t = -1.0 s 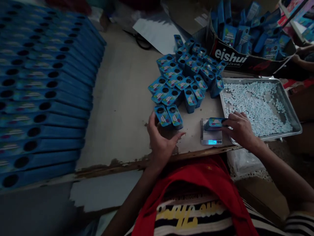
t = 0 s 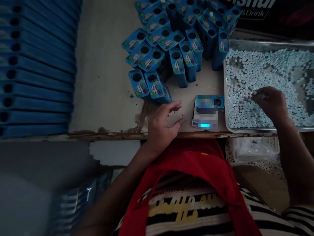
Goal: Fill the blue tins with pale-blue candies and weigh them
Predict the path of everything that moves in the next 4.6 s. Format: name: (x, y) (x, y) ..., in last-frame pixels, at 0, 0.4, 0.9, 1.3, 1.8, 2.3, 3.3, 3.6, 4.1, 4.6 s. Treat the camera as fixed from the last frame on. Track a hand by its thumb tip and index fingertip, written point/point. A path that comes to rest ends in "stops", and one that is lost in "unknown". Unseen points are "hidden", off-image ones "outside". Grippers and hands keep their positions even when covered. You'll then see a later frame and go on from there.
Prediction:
blue candy tin: (210, 104) (210, 104) (236, 89) (248, 86) (206, 103) stops
left hand: (184, 117)/(181, 103) (200, 116)/(190, 91) (227, 93)/(235, 93) (236, 81)/(242, 78) (205, 111)/(195, 100) (181, 119)/(172, 98) (195, 114)/(187, 93) (205, 115)/(195, 91) (198, 114)/(188, 89) (195, 116)/(182, 87)
right hand: (252, 96)/(253, 96) (244, 98)/(248, 100) (256, 79)/(240, 87) (245, 84)/(243, 89) (240, 88)/(241, 88) (245, 90)/(247, 93) (243, 83)/(246, 88) (230, 85)/(233, 94) (208, 108)/(212, 99) (247, 98)/(247, 94)

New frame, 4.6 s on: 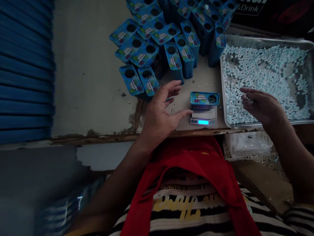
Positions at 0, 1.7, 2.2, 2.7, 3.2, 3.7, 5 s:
blue candy tin: (205, 100) (17, 120) (35, 130) (25, 132) stops
blue candy tin: (150, 83) (164, 79) (201, 88) (201, 77) (233, 70) (216, 86) (206, 93)
left hand: (193, 114)/(179, 84) (29, 124)/outside (29, 133)/(41, 117) unknown
right hand: (243, 94)/(244, 91) (176, 71)/(171, 76) (214, 90)/(215, 90) (213, 83)/(214, 81) (245, 76)/(246, 76) (226, 89)/(227, 88) (253, 94)/(253, 95)

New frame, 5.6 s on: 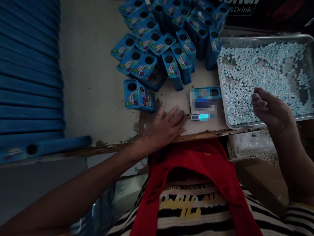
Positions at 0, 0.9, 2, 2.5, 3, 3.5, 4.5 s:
blue candy tin: (206, 96) (206, 95) (253, 78) (258, 78) (248, 71) (204, 93) (204, 92)
left hand: (182, 127)/(189, 118) (203, 102)/(199, 92) (256, 72)/(253, 76) (268, 72)/(259, 72) (244, 70)/(249, 65) (200, 100)/(191, 89) (160, 121)/(159, 112)
right hand: (253, 88)/(255, 91) (247, 88)/(246, 86) (245, 82)/(242, 78) (246, 84)/(242, 79) (245, 83)/(244, 81) (243, 82)/(246, 81) (247, 88)/(253, 90)

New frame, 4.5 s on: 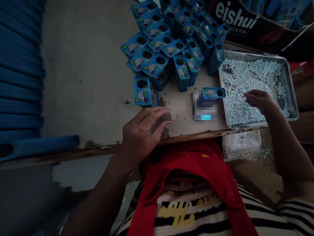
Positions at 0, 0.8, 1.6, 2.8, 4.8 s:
blue candy tin: (212, 94) (212, 94) (212, 94) (201, 108) (62, 143)
left hand: (168, 119)/(171, 110) (189, 118)/(193, 110) (187, 117)/(191, 106) (206, 113)/(204, 101) unknown
right hand: (242, 94)/(246, 96) (220, 90)/(225, 89) (243, 92)/(245, 92) (231, 84)/(231, 83) (237, 108)/(238, 95)

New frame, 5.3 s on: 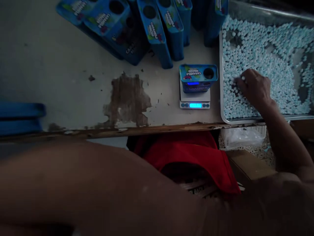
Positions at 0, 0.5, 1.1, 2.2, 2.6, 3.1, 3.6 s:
blue candy tin: (198, 76) (198, 76) (232, 58) (195, 78) stops
right hand: (236, 78)/(239, 80) (245, 71)/(247, 81) (264, 22)/(266, 37) (245, 66)/(248, 69) (259, 57)/(261, 55) (231, 36)/(237, 36) (241, 28)/(246, 28)

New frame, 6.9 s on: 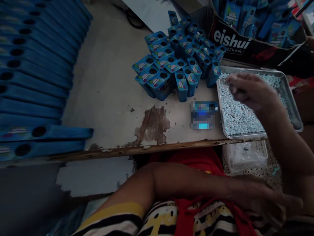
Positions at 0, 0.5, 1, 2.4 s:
blue candy tin: (205, 108) (205, 108) (205, 108) (63, 146)
blue candy tin: (181, 85) (181, 85) (181, 85) (205, 106)
left hand: (307, 220)/(295, 215) (307, 226)/(298, 225) unknown
right hand: (230, 68)/(231, 78) (201, 102)/(212, 102) (206, 102)/(218, 100) (212, 107)/(214, 109)

